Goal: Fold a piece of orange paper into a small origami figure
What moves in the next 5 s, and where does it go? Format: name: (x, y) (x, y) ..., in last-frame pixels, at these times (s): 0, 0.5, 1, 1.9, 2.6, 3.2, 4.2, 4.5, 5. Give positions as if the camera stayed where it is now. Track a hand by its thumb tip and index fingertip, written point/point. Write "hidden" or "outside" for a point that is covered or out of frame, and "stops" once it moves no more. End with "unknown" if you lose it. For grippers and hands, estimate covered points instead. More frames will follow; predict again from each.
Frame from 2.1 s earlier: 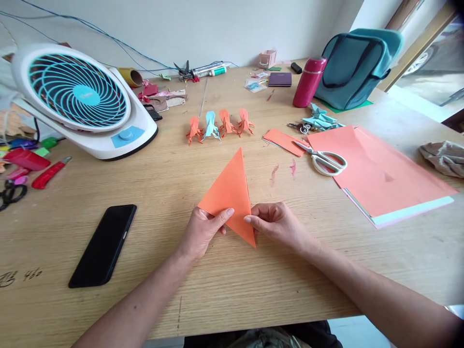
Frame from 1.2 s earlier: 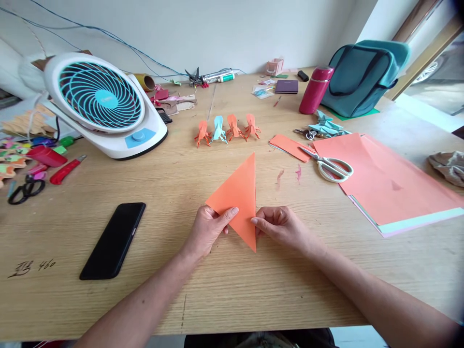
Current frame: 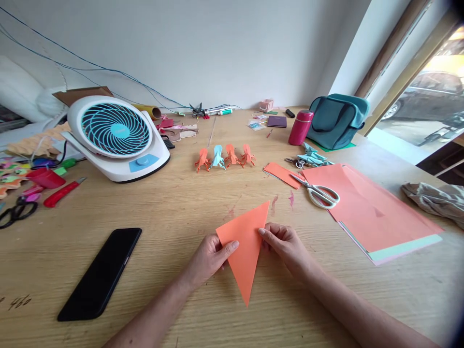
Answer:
orange folded paper triangle: (244, 244) (254, 230) (247, 243) (250, 252) (251, 293) (251, 301) (260, 284) (262, 287) (266, 288)
left hand: (242, 242)/(240, 253) (226, 234)/(228, 213) (237, 253)/(255, 250) (242, 270)/(261, 267) (241, 244)/(248, 241) (258, 261)/(249, 263) (249, 227)/(242, 234) (250, 229)/(242, 237) (250, 228)/(238, 235)
right hand: (258, 228)/(267, 248) (269, 220)/(273, 236) (260, 226)/(262, 237) (275, 213)/(274, 228) (258, 231)/(256, 236) (254, 236)/(261, 246) (248, 246)/(263, 256) (248, 242)/(264, 255) (249, 243)/(266, 254)

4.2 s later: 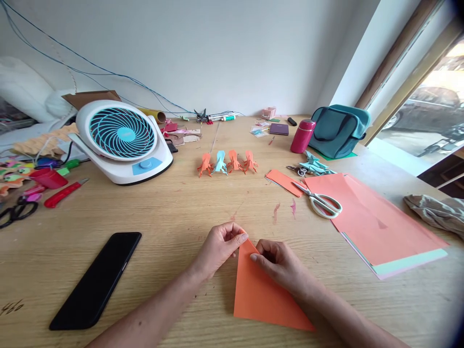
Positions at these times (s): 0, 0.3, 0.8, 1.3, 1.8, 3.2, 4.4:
orange folded paper triangle: (262, 296) (264, 299) (267, 300) (268, 303) (268, 302) (264, 299) (266, 299)
left hand: (251, 235)/(244, 242) (253, 237)/(243, 245) (252, 237)/(240, 243) (251, 235)/(237, 244) (252, 237)/(241, 245) (260, 254)/(249, 256) (255, 239)/(248, 249)

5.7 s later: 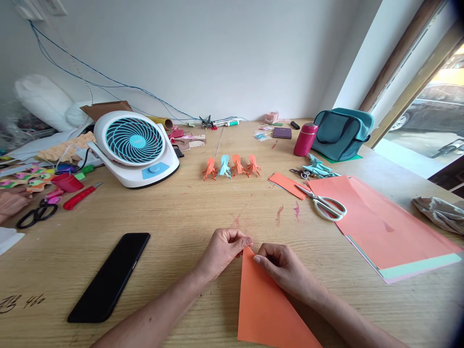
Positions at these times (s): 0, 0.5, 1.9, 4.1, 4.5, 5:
orange folded paper triangle: (268, 309) (268, 312) (263, 309) (248, 285) stops
left hand: (257, 242)/(250, 249) (259, 243)/(252, 249) (256, 237)/(253, 249) (251, 243)/(246, 251) (250, 247)/(250, 251) (249, 248)/(249, 251)

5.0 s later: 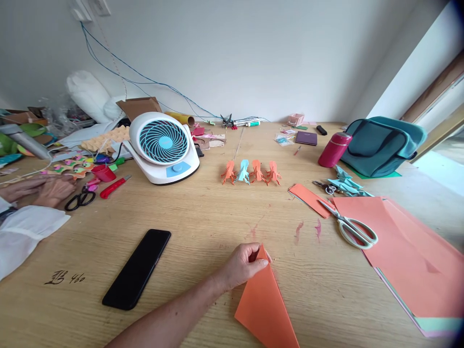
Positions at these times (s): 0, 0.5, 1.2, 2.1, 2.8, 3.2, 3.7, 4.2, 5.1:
orange folded paper triangle: (265, 305) (266, 306) (260, 265) (261, 254) (262, 256) (263, 254) (262, 252) (260, 254) (259, 259)
left hand: (267, 264)/(266, 267) (270, 262)/(268, 263) (265, 228)/(260, 230) (267, 243)/(262, 242) (269, 253)/(266, 248) (269, 250)/(264, 245) (267, 246)/(263, 242) (264, 247)/(262, 245) (264, 250)/(262, 249)

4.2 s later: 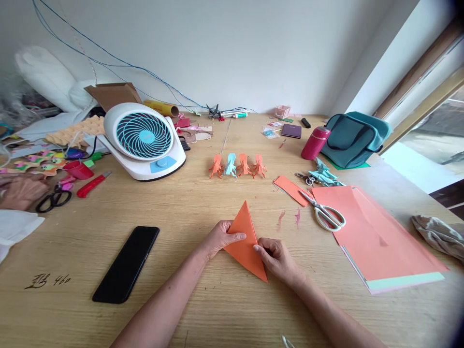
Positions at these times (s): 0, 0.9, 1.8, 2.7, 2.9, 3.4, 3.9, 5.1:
orange folded paper triangle: (245, 243) (244, 247) (243, 260) (243, 268) (243, 267) (245, 271) (249, 266) (250, 256)
left hand: (248, 237)/(247, 235) (248, 240)/(247, 239) (247, 229)/(239, 235) (246, 223)/(238, 230) (249, 228)/(238, 235) (256, 242)/(245, 244) (256, 244)/(246, 246) (257, 251)/(253, 249)
right hand: (254, 246)/(268, 258) (252, 250)/(266, 262) (251, 253)/(266, 264) (249, 252)/(260, 264) (250, 251)/(260, 264) (250, 247)/(260, 260) (254, 241)/(263, 256) (255, 241)/(267, 255)

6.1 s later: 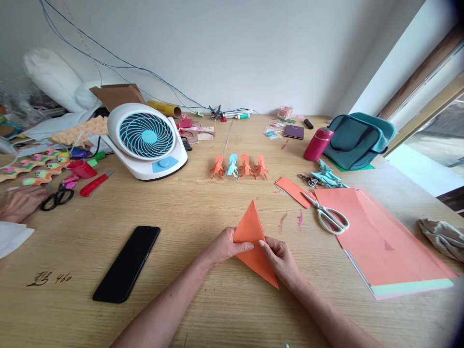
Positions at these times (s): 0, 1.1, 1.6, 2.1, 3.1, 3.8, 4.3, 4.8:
orange folded paper triangle: (254, 247) (255, 237) (256, 234) (257, 231) (257, 226) (256, 226) (257, 230) (261, 233)
right hand: (259, 241)/(264, 257) (262, 240)/(259, 257) (261, 240)/(261, 256) (260, 241)/(254, 252) (258, 243)/(252, 254) (262, 239)/(260, 257) stops

